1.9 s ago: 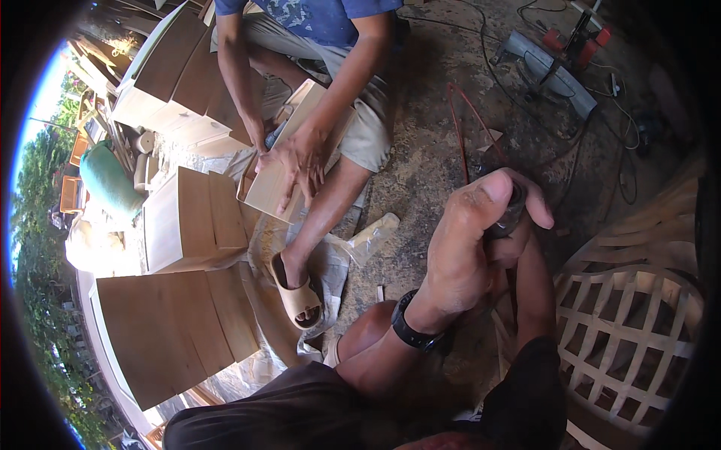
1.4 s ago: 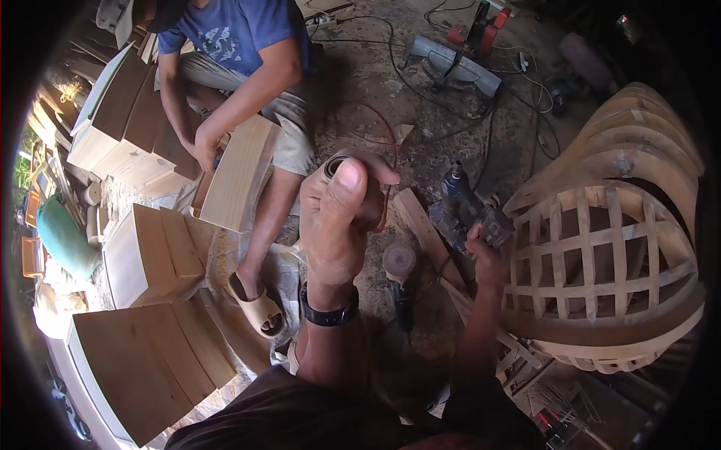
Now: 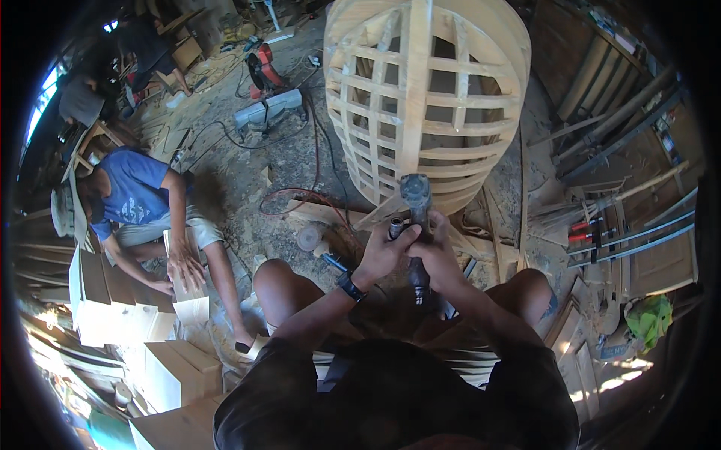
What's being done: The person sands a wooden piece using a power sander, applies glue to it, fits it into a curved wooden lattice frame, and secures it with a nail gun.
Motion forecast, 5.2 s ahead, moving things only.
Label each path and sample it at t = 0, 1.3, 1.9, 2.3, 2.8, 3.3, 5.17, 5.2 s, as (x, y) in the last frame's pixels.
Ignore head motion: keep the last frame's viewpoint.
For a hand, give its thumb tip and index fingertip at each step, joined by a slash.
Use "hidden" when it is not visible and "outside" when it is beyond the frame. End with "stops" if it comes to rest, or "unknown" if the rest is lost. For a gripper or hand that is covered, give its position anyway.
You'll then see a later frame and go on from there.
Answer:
blue pneumatic nail gun: (417, 219) (540, 185) (528, 184) (525, 186) (529, 185) (519, 184) (492, 144) (492, 144)
red air hose with metal coupler: (332, 208) (347, 205) (349, 203) (364, 211) (383, 227) (366, 211) (444, 257) (444, 257)
left hand: (417, 231)/(417, 218) (456, 244)/(455, 253) (448, 241)/(452, 246) (444, 253)/(443, 243) (437, 236)/(438, 230) (429, 232)/(432, 227) (428, 96)/(395, 64) (427, 96)/(396, 64)
right hand: (406, 244)/(426, 215) (539, 191)/(531, 163) (510, 195)/(503, 172) (521, 193)/(513, 178) (529, 183)/(516, 180) (518, 180)/(512, 182) (501, 132)/(484, 144) (501, 131)/(483, 143)

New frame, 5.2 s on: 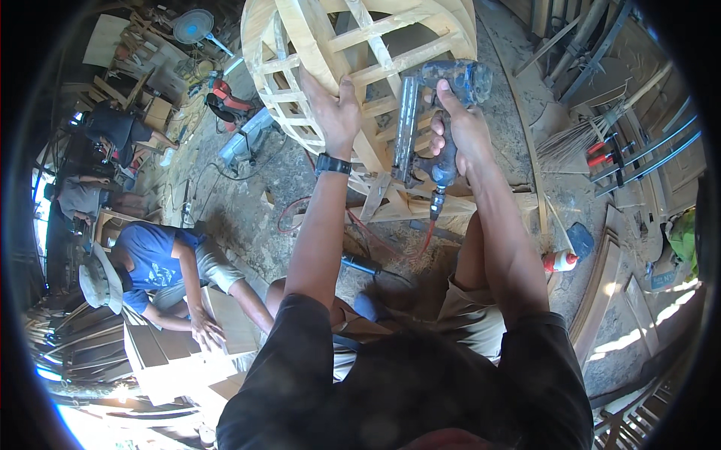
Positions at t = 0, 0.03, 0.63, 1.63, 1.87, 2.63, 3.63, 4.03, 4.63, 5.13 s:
blue pneumatic nail gun: (439, 101) (439, 101) (451, 92) (416, 69) (410, 67) (409, 70) (422, 71) (440, 121) (428, 101) (423, 99)
red air hose with metal coupler: (425, 247) (425, 247) (392, 243) (396, 253) (394, 253) (397, 251) (400, 247) (409, 249) (400, 249) (398, 249)
right hand: (443, 83)/(432, 104) (443, 82)/(430, 103) (437, 83)/(437, 107) (395, 64)/(421, 87) (394, 64)/(418, 88) (390, 68)/(419, 91) (404, 69)/(427, 90) (431, 125)/(438, 141) (414, 107)/(441, 142) (413, 107)/(435, 136)

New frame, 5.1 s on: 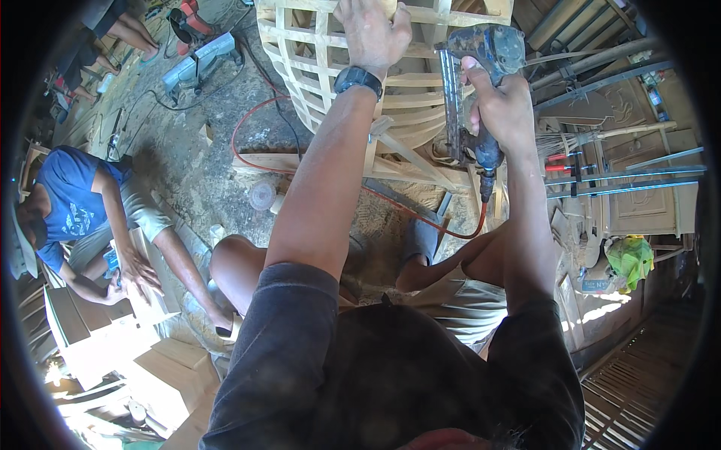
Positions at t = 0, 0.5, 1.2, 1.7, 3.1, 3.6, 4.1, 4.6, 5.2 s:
blue pneumatic nail gun: (479, 62) (485, 67) (483, 67) (485, 71) (560, 108) (561, 106) (546, 98) (514, 87) (210, 141)
red air hose with metal coupler: (400, 206) (402, 210) (401, 202) (401, 202) (427, 222) (417, 226) (393, 273) (229, 135) (128, 110)
left hand: (399, 7)/outside (398, 6)/outside (400, 6)/outside (398, 6)/outside (383, 42)/(412, 40) (381, 41)/(415, 49) (448, 244)/(445, 237) (143, 116)/(133, 117) (143, 138)/(153, 129)
right hand: (467, 64)/(472, 99) (476, 66)/(475, 91) (473, 65)/(472, 90) (473, 68)/(472, 91) (573, 91)/(557, 93) (578, 92)/(560, 94) (592, 103)/(568, 78) (588, 151)/(540, 70) (246, 129)/(225, 143)

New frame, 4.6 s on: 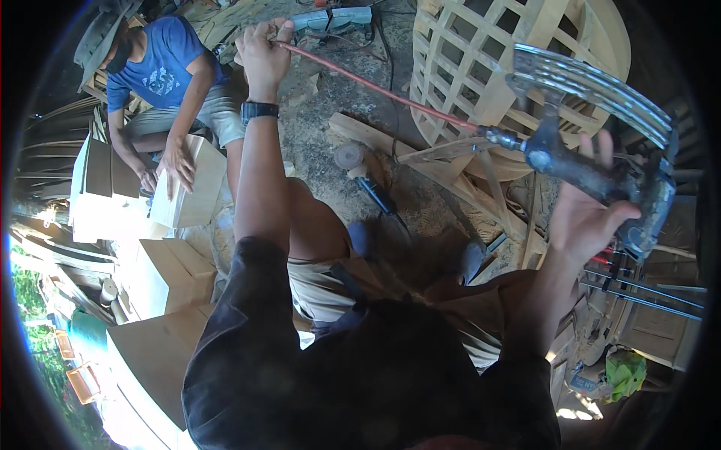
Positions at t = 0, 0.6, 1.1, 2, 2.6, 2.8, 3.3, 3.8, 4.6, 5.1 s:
blue pneumatic nail gun: (603, 152) (345, 90) (363, 113) (374, 106) stops
red air hose with metal coupler: (366, 83) (324, 4) (278, 76) (314, 54) stops
angle grinder with sanding disc: (366, 178) (366, 178) (366, 178) (366, 178) (361, 167) (379, 244) (496, 133) (573, 232) (608, 164) (576, 137)
left hand: (295, 28)/(284, 24) (296, 41)/(306, 40) (316, 78)/(334, 104) (379, 97)/(463, 168) (352, 33)/(528, 170) (387, 64)/(438, 45) (341, 64)/(378, 59) (528, 284)/(528, 248) (583, 193)/(582, 170) (562, 174)/(552, 162)
right hand: (640, 213)/(624, 146) (368, 90)/(342, 93) (382, 108)/(372, 109) (378, 219)/(388, 203) (356, 201)/(364, 204) (362, 206)/(366, 204) (450, 199)/(473, 167) (553, 247)/(547, 233) (589, 168)/(624, 176) (533, 157)/(584, 165)

